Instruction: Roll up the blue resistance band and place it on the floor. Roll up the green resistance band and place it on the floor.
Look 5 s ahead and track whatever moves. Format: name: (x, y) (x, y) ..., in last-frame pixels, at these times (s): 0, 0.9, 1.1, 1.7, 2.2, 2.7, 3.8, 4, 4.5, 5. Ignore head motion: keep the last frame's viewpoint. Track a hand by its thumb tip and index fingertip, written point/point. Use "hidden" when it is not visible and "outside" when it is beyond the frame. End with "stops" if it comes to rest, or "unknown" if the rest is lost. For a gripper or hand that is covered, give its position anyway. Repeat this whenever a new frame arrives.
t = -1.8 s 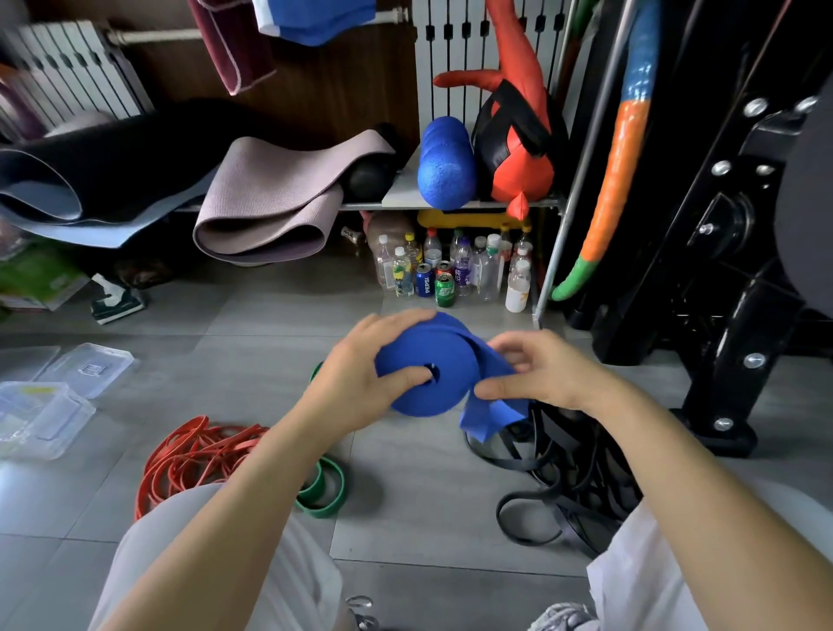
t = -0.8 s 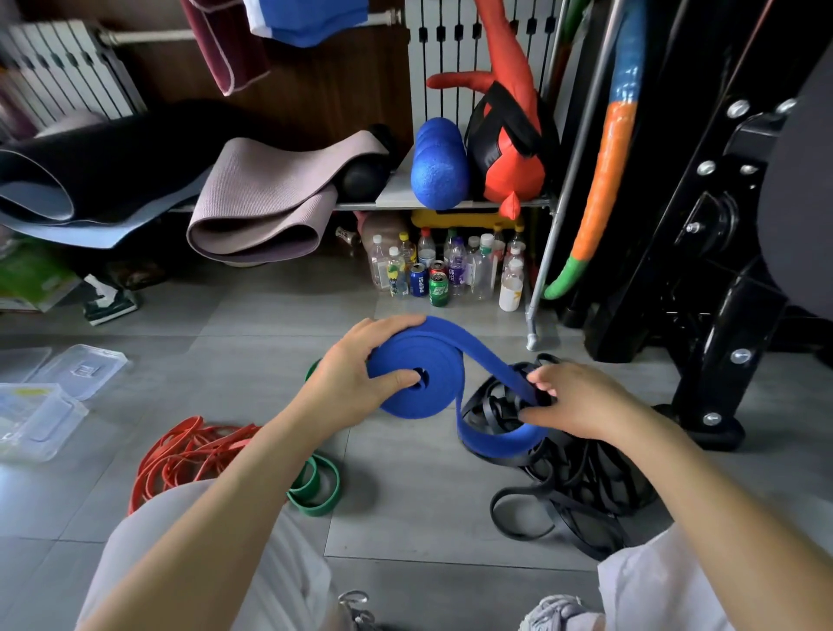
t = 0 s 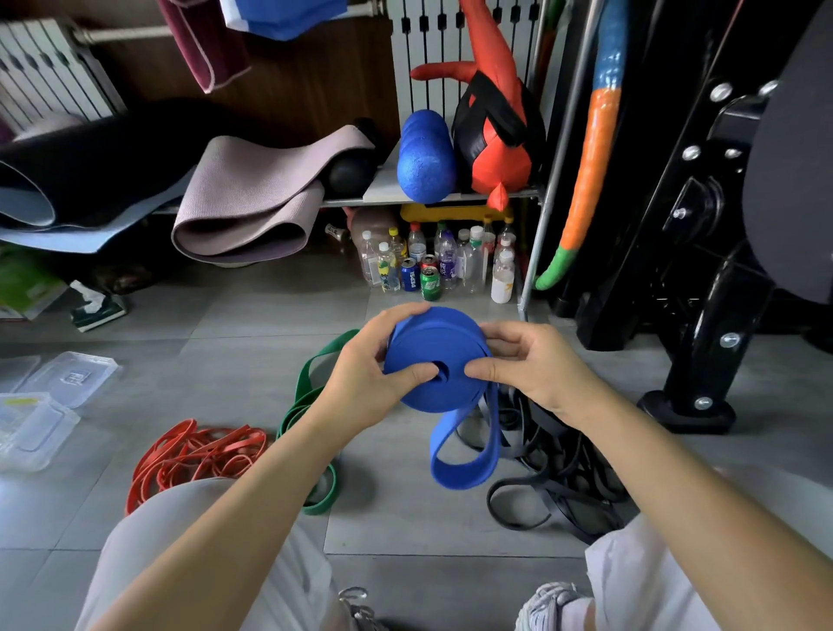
blue resistance band: (439, 363) (448, 357) (455, 379) (436, 375) (409, 299) (396, 349) (403, 416) stops
green resistance band: (307, 394) (307, 394) (307, 394) (307, 394) (307, 394) (307, 394) (313, 393) (309, 398) (287, 352) hidden
left hand: (435, 367)/(429, 303) (443, 366)/(436, 302) (450, 382)/(440, 332) (430, 375)/(432, 315) (398, 298)/(382, 243) (383, 350)/(388, 325) (329, 474)/(325, 483) (335, 507)/(332, 513) (298, 420)/(277, 403) (272, 301)/(262, 293)
right hand: (467, 377)/(461, 334) (488, 373)/(475, 330) (480, 383)/(472, 339) (475, 349)/(473, 329) (421, 299)/(444, 271) (397, 346)/(422, 342) (425, 428)/(434, 417) (415, 443)/(421, 434) (378, 402)/(379, 390) (269, 435)/(283, 354)

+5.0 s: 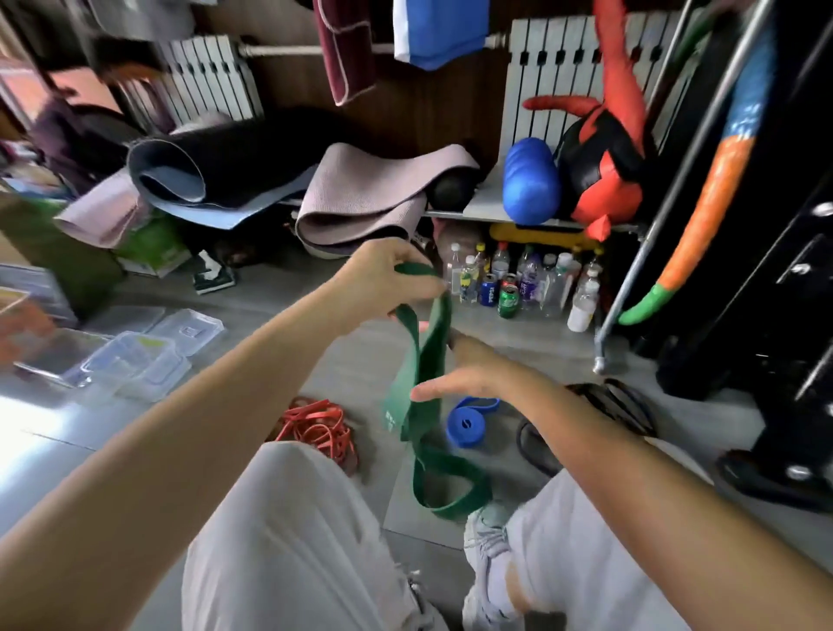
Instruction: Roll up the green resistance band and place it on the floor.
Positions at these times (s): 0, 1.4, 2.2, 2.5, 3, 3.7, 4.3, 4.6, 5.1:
green resistance band: (423, 377) (686, 298) (708, 380) (713, 379) (761, 336) (727, 355) (723, 371) (763, 352) outside
left hand: (443, 287)/(435, 279) (566, 356)/(561, 324) (537, 413)/(548, 379) (575, 430)/(571, 394) (577, 377)/(568, 348) (565, 400)/(561, 368) (566, 409)/(569, 352) (565, 392)/(569, 365) (572, 352)/(571, 327)
right hand: (409, 397)/(416, 335) (555, 389)/(545, 346) (574, 421)/(571, 389) (567, 419)/(577, 378) (579, 401)/(573, 359) (581, 413)/(580, 367) (566, 418)/(561, 390) (575, 408)/(572, 361) (593, 379)/(583, 339)

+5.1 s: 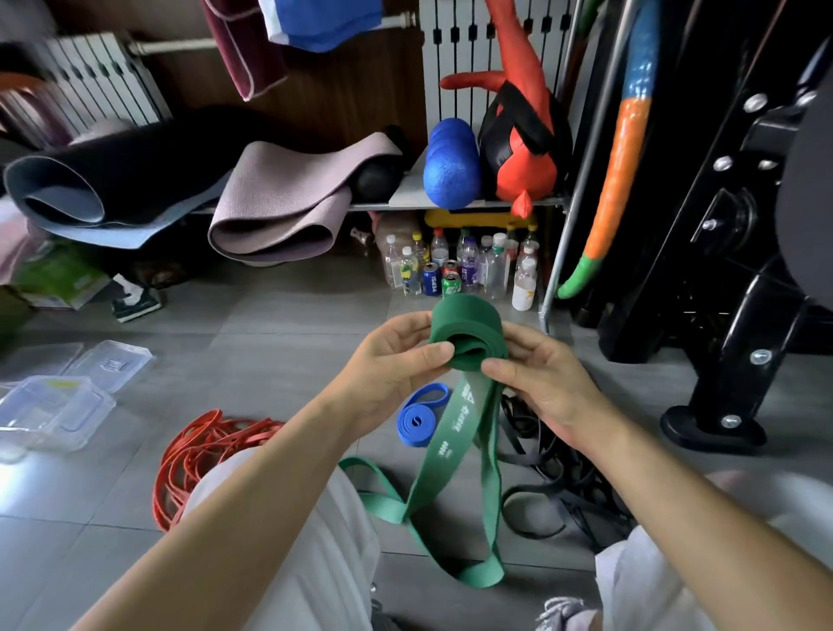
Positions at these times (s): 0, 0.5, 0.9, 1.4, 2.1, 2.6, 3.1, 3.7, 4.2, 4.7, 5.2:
green resistance band: (467, 334) (472, 376) (457, 266) (433, 283) (446, 213) (457, 305) (450, 308) (447, 347) (455, 357) (453, 348) (449, 389)
left hand: (455, 349)/(458, 321) (471, 392)/(469, 357) (455, 274)/(459, 239) (435, 304)/(438, 253) (441, 230)/(447, 206) (453, 325)/(458, 270) (450, 321)/(444, 294) (447, 363)/(450, 316) (450, 369)/(439, 290) (445, 369)/(443, 309) (445, 412)/(461, 337)
right hand: (484, 375)/(473, 331) (470, 400)/(473, 352) (477, 314)/(468, 260) (441, 311)/(431, 262) (470, 239)/(469, 189) (479, 342)/(473, 286) (475, 343)/(474, 302) (480, 391)/(472, 331) (468, 377)/(466, 326) (485, 393)/(480, 330) (451, 398)/(451, 347)

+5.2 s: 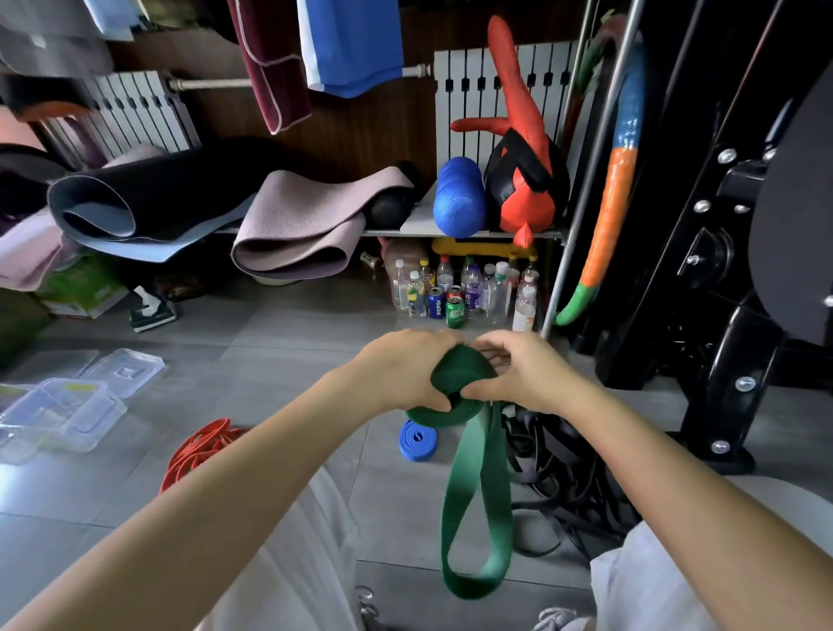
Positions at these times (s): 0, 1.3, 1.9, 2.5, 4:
green resistance band: (456, 386) (435, 347) (393, 303) (342, 308) (461, 368)
left hand: (452, 406)/(468, 342) (433, 360)/(429, 306) (386, 307)/(377, 257) (344, 314)/(329, 276) (453, 364)/(450, 334)
right hand: (458, 394)/(459, 350) (517, 453)/(529, 429) (451, 475)/(448, 472) (541, 440)/(519, 465) (490, 395)/(484, 353)

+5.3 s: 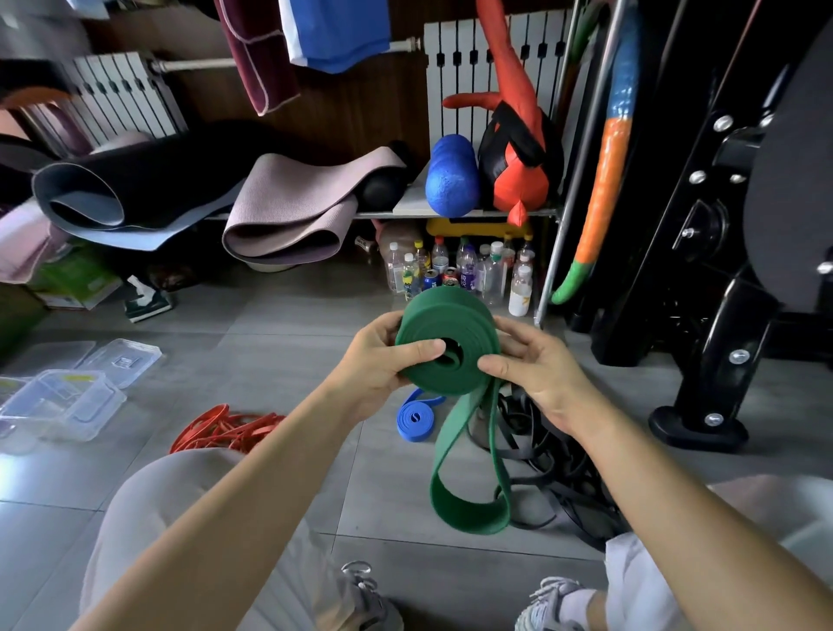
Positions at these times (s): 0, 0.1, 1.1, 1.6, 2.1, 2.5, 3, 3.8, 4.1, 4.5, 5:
green resistance band: (448, 342) (448, 347) (450, 346) (431, 375) (418, 340) (428, 364) (412, 366) (389, 309) (369, 329) (391, 369) (447, 375)
left hand: (442, 349)/(439, 322) (447, 355)/(438, 329) (428, 348)/(423, 317) (437, 380)/(448, 324) (405, 341)/(391, 300) (420, 370)/(407, 325) (401, 374)/(396, 343) (363, 295)/(356, 288) (350, 310)/(340, 306) (376, 335)/(366, 346) (432, 410)/(408, 386)
right hand: (480, 370)/(477, 323) (478, 367)/(475, 322) (483, 369)/(479, 320) (449, 376)/(463, 336) (439, 366)/(468, 352) (447, 376)/(445, 328) (467, 346)/(465, 330) (394, 307)/(410, 281) (368, 316)/(377, 303) (388, 345)/(401, 341) (436, 360)/(445, 365)

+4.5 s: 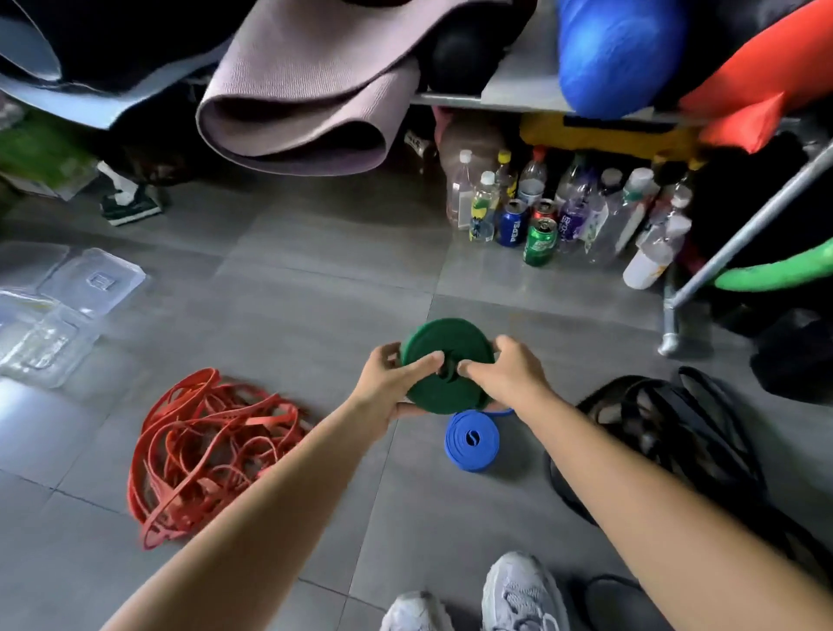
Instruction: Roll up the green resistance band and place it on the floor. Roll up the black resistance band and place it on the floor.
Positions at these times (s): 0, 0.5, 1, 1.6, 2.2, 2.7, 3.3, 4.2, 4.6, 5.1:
green resistance band: (446, 366) (511, 350) (524, 348) (512, 366) (518, 378) (517, 382) (526, 396) stops
black resistance band: (677, 449) (677, 449) (677, 449) (677, 449) (677, 449) (677, 449) (677, 449) outside outside outside
left hand: (441, 352)/(417, 353) (499, 434)/(465, 385) (496, 449)/(484, 402) (496, 453)/(495, 419) (496, 450)/(485, 404) (492, 447)/(489, 406) (518, 467)/(517, 423) outside unknown
right hand: (457, 363)/(481, 359) (513, 356)/(525, 365) (524, 356)/(532, 361) (508, 374)/(518, 380) (529, 395)/(539, 372) (514, 415)/(518, 393) (645, 556)/(630, 538) unknown

